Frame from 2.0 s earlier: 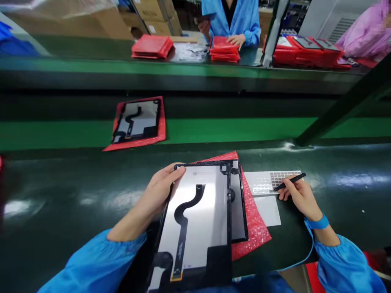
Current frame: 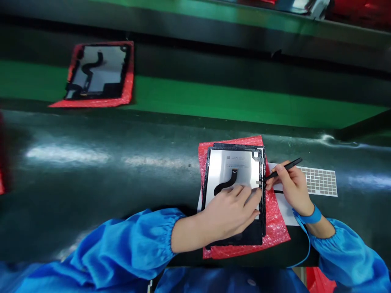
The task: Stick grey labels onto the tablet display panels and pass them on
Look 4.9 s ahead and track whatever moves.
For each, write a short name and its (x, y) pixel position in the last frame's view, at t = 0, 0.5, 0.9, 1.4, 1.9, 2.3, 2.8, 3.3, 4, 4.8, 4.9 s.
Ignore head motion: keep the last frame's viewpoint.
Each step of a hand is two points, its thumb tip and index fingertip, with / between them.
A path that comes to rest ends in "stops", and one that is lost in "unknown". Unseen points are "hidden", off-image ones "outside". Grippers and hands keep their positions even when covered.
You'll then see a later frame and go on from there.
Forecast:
black tweezers: (283, 168) (284, 169) (283, 169) (310, 174) (329, 204) (328, 203) (329, 202) (328, 199) (329, 198) (307, 179) (285, 169)
tablet display panel with flex cable: (235, 194) (235, 194) (233, 194) (233, 193) (233, 183) (233, 183) (233, 183) (233, 183) (233, 183) (235, 185) (239, 187)
left hand: (256, 210)/(259, 190) (257, 210)/(259, 189) (257, 210)/(260, 186) (256, 208)/(258, 184) (286, 250)/(292, 213) (282, 252)/(293, 213) (283, 249)/(295, 213) (284, 250)/(295, 213) (282, 246)/(286, 210) (260, 243)/(255, 222) (257, 237)/(254, 213)
right hand: (276, 165)/(274, 172) (275, 165)/(273, 172) (275, 165)/(274, 173) (305, 170)/(298, 175) (319, 200)/(313, 202) (316, 198)/(310, 201) (318, 198)/(313, 200) (320, 195)/(314, 199) (321, 193)/(317, 197) (303, 172)/(299, 180) (275, 165)/(275, 173)

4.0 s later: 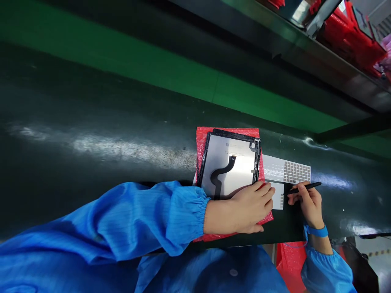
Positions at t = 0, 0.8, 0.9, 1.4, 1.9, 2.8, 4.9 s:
black tweezers: (304, 188) (293, 169) (276, 159) (232, 149) (231, 148) (233, 147) (293, 188)
tablet display panel with flex cable: (228, 169) (229, 173) (232, 174) (235, 177) (231, 179) (231, 178) (262, 163)
left hand: (264, 229)/(270, 199) (250, 224)/(246, 207) (246, 220)/(244, 200) (231, 202)/(240, 177) (230, 197)/(238, 178) (227, 212)/(233, 178) (226, 160)/(232, 142)
right hand: (299, 184)/(295, 188) (292, 163)/(287, 170) (271, 155)/(268, 163) (225, 143)/(230, 153) (222, 144)/(227, 153) (225, 140)/(229, 150) (367, 227)/(357, 217)

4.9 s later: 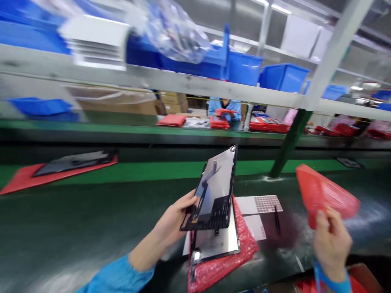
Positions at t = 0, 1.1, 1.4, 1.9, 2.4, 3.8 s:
black tweezers: (277, 221) (277, 221) (277, 221) (277, 207) (274, 204) (264, 186)
tablet display panel with flex cable: (214, 189) (169, 214) (179, 182) (200, 158) (190, 157) (190, 157)
red bubble wrap sleeve: (324, 195) (167, 223) (180, 193) (202, 160) (190, 158) (190, 158)
left hand: (200, 199)/(204, 190) (162, 226)/(164, 223) (171, 189)/(172, 184) (197, 157)/(193, 154) (248, 213)/(247, 208) (260, 227)/(256, 206)
right hand: (320, 214)/(318, 213) (187, 259)/(176, 256) (196, 253)/(188, 241) (275, 208)/(285, 216) (271, 206)/(281, 214) (261, 189)/(262, 190)

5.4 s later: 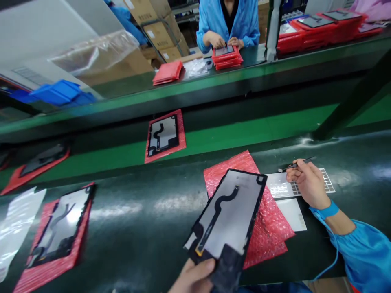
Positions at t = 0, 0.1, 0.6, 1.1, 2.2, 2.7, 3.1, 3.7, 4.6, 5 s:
black tweezers: (297, 164) (296, 165) (288, 169) (278, 173) (268, 167) (268, 168) (308, 178) (326, 203) (323, 199) (290, 181)
tablet display panel with flex cable: hidden (231, 216) (242, 201) (239, 200) (238, 200) (239, 200) (238, 198) stops
right hand: (299, 161)/(295, 163) (298, 161)/(294, 163) (286, 168)/(284, 170) (273, 173)/(273, 176) (263, 169)/(263, 170) (263, 168)/(264, 169) (301, 180)/(299, 180) (315, 206)/(313, 204) (315, 199)/(314, 201) (285, 181)/(285, 184)

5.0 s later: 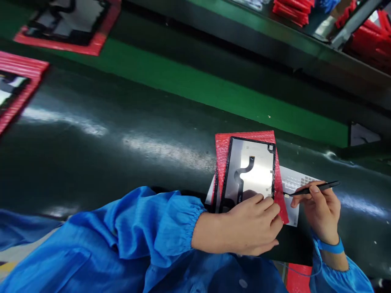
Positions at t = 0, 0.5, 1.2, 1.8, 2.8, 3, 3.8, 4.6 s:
black tweezers: (315, 188) (254, 150) (251, 150) (260, 150) (313, 172) (308, 172) (313, 173) (323, 195)
tablet display panel with flex cable: (249, 177) (255, 182) (259, 182) (258, 184) (245, 111) (244, 94) (202, 72) (202, 72)
red bubble wrap sleeve: (249, 177) (249, 177) (249, 177) (249, 177) (249, 119) (249, 102) (203, 77) (203, 77)
left hand: (278, 242)/(271, 219) (247, 212)/(250, 182) (245, 202)/(250, 181) (244, 189)/(235, 181) (255, 88)/(249, 84) (263, 71)/(256, 65) (296, 134)/(292, 127) (287, 227)/(293, 196)
right hand: (310, 186)/(306, 188) (246, 146)/(248, 151) (244, 147)/(245, 152) (256, 146)/(256, 150) (313, 168)/(305, 168) (311, 169)/(300, 169) (313, 170)/(303, 169) (318, 189)/(312, 190)

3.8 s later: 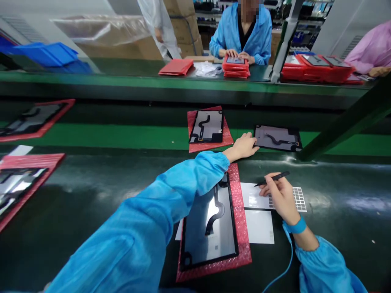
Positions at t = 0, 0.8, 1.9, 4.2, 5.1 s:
black tweezers: (272, 179) (294, 199) (288, 181) (290, 177) (292, 174)
tablet display panel with flex cable: (209, 221) (209, 221) (209, 221) (209, 221) (279, 185)
left hand: (259, 148)/(256, 143) (268, 251)/(268, 210) (274, 228)/(271, 196) unknown
right hand: (267, 176)/(265, 178) (285, 195)/(285, 197) (282, 179)/(284, 181) (288, 176)/(286, 178) (290, 175)/(288, 176)

